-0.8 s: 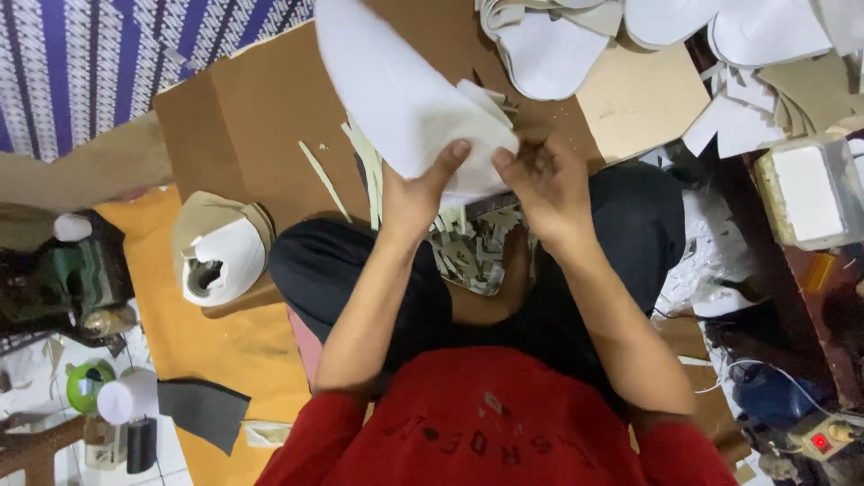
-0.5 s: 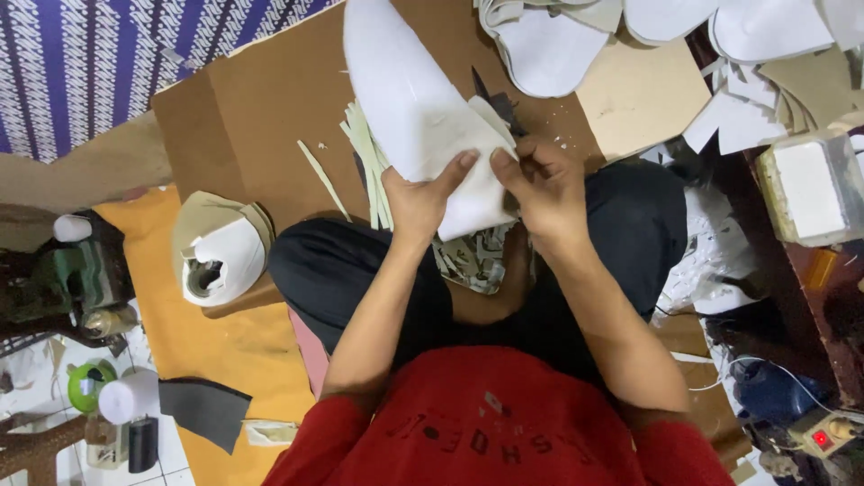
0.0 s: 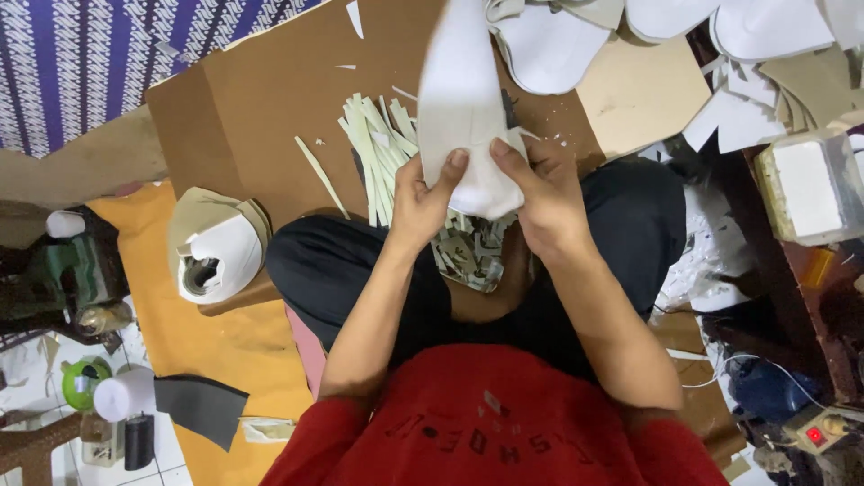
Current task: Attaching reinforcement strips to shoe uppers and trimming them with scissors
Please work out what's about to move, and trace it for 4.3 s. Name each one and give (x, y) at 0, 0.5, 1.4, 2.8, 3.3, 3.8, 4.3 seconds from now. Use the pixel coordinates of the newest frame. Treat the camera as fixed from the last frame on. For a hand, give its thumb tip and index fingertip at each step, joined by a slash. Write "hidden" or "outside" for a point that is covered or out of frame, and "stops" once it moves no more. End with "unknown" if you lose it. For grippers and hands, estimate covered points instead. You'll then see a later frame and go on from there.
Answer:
white shoe upper: (463, 119) (417, 130) (461, 171) (394, 47) stops
white and tan shoe upper: hidden hidden hidden outside outside outside (581, 94)
left hand: (470, 145)/(475, 164) (398, 142)/(404, 118) (426, 188)/(433, 159) (326, 12)/outside (488, 108)/(496, 100) (365, 150)/(364, 139) (418, 159)/(414, 154)
right hand: (483, 132)/(481, 142) (589, 117)/(526, 161) (479, 183)/(471, 166) outside outside outside (553, 159)/(561, 144)

